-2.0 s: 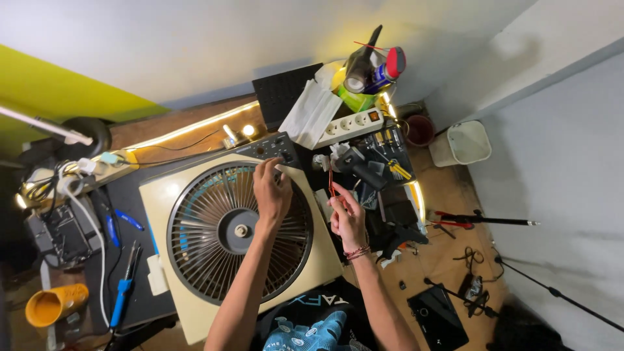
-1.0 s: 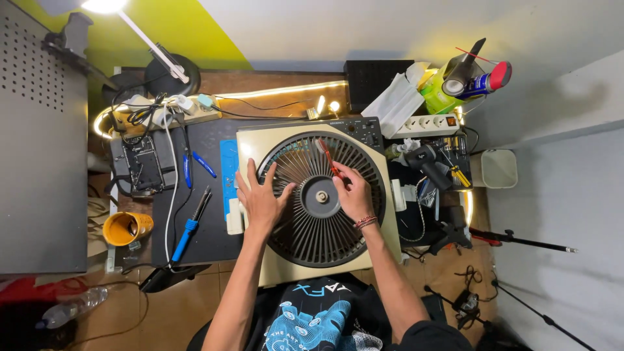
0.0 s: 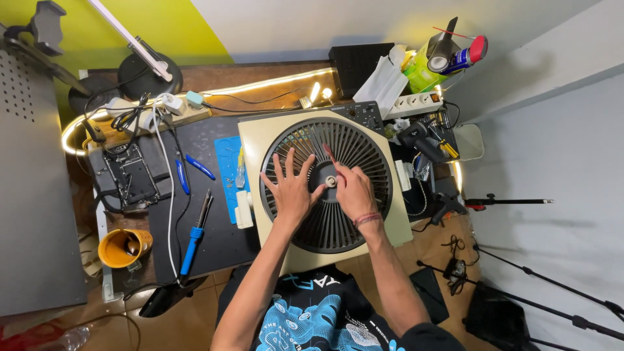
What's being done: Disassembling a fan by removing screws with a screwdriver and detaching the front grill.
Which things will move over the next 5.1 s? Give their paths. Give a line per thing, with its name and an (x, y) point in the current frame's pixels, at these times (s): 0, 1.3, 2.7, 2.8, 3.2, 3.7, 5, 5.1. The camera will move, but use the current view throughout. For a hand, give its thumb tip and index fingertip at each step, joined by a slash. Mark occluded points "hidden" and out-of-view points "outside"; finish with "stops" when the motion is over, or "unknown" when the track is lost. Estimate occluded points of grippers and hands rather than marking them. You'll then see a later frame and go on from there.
red toothbrush: (332, 161) (337, 155) (324, 137) (322, 136) (336, 164) (321, 137) (331, 158) (329, 157)
left hand: (322, 188)/(312, 159) (321, 182)/(314, 158) (317, 186)/(305, 167) (315, 184)/(303, 168) (310, 180)/(303, 167) (311, 182)/(299, 170) (313, 185)/(299, 176) (313, 185)/(298, 177)
right hand: (338, 179)/(334, 166) (343, 172)/(338, 163) (328, 151)/(324, 139) (326, 152)/(322, 140) (346, 179)/(338, 172) (327, 152)/(323, 142) (342, 176)/(335, 166) (338, 174)/(331, 164)

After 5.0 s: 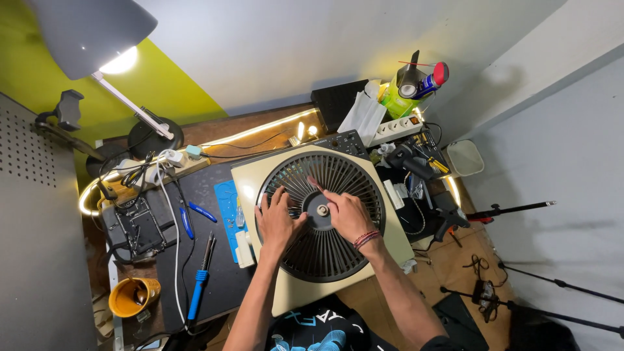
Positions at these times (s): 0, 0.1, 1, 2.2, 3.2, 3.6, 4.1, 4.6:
red toothbrush: (319, 188) (317, 188) (311, 179) (303, 162) (308, 173) (309, 172) (308, 174) (317, 184)
left hand: (305, 216)/(291, 209) (305, 216)/(290, 210) (305, 216)/(291, 209) (303, 216)/(289, 210) (303, 217)/(289, 211) (304, 217)/(289, 210) (305, 218)/(290, 211) (304, 217)/(292, 194)
right hand: (330, 203)/(323, 196) (327, 202)/(320, 194) (320, 193)/(313, 186) (317, 176)/(309, 167) (316, 185)/(310, 181) (316, 188)/(311, 183) (319, 187)/(312, 182) (327, 196)/(320, 190)

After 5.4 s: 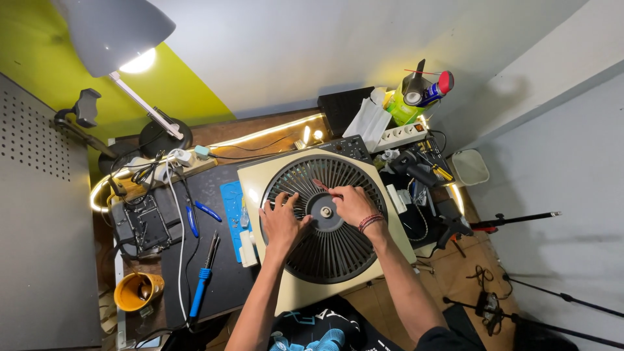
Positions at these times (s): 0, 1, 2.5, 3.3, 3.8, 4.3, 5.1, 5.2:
red toothbrush: (325, 189) (325, 184) (326, 198) (316, 174) (318, 176) (323, 189) (322, 172) (325, 181)
right hand: (335, 197)/(328, 194) (334, 197)/(328, 191) (336, 213)/(331, 206) (324, 186)/(319, 182) (329, 189)/(322, 183) (334, 201)/(328, 196) (331, 185)/(325, 181) (333, 195)/(327, 189)

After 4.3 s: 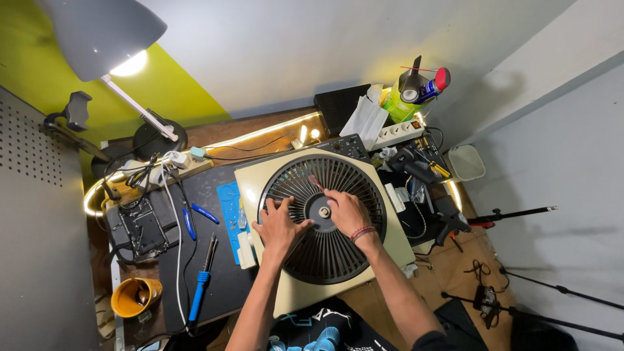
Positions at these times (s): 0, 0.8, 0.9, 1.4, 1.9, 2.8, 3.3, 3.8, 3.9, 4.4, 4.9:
red toothbrush: (320, 188) (319, 171) (322, 180) (322, 175) (325, 175) (328, 173) (332, 181) (328, 189) (332, 198) (323, 168) (330, 185)
right hand: (331, 201)/(325, 196) (328, 185)/(322, 181) (330, 194)/(324, 189) (330, 190)/(324, 184) (333, 187)/(328, 182) (337, 185)/(331, 179) (341, 195)/(334, 189) (338, 202)/(332, 196) (341, 210)/(335, 205) (333, 180)/(325, 174) (338, 195)/(331, 190)

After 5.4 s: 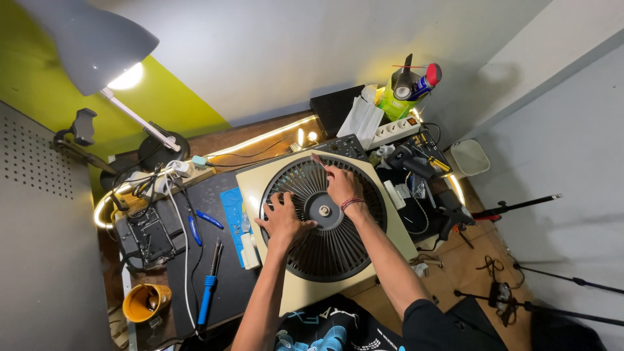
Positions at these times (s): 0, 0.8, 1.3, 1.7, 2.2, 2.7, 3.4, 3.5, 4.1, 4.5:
red toothbrush: (323, 166) (324, 168) (332, 197) (326, 173) (331, 195) (333, 182) (332, 182) (333, 188) (331, 175) (335, 194)
right hand: (329, 179)/(324, 171) (330, 179)/(324, 172) (339, 206)/(334, 202) (333, 185)/(328, 179) (339, 206)/(333, 200) (341, 192)/(335, 187) (339, 192)/(334, 187) (341, 199)/(336, 193) (339, 186)/(333, 181) (344, 205)/(336, 198)

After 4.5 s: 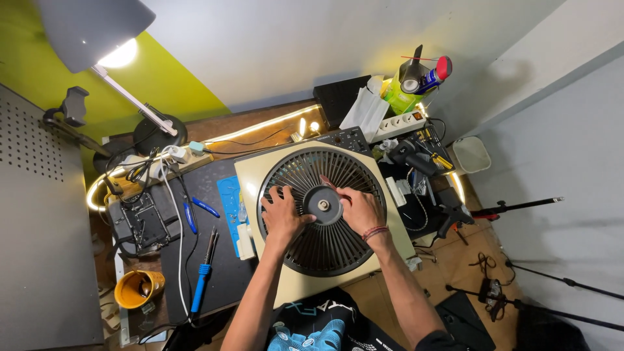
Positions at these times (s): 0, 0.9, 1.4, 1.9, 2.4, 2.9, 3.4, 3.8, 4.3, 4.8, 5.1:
red toothbrush: (334, 188) (334, 189) (335, 154) (338, 182) (336, 163) (339, 192) (340, 158) (339, 186) (334, 162) (328, 186) (320, 164)
left hand: (313, 219)/(290, 191) (313, 219)/(289, 190) (313, 220)/(298, 184) (313, 221)/(298, 184) (313, 221)/(297, 186) (313, 223)/(305, 184) (311, 221)/(303, 185) (312, 221)/(299, 181) (314, 222)/(294, 182) (316, 222)/(285, 186) (316, 223)/(284, 189)
right hand: (344, 200)/(336, 193) (345, 203)/(338, 196) (342, 169)/(338, 161) (346, 196)/(340, 188) (346, 175)/(340, 167) (351, 204)/(343, 198) (348, 172)/(342, 163) (348, 198)/(340, 192) (344, 173)/(336, 166) (338, 198)/(331, 192) (328, 177)/(323, 169)

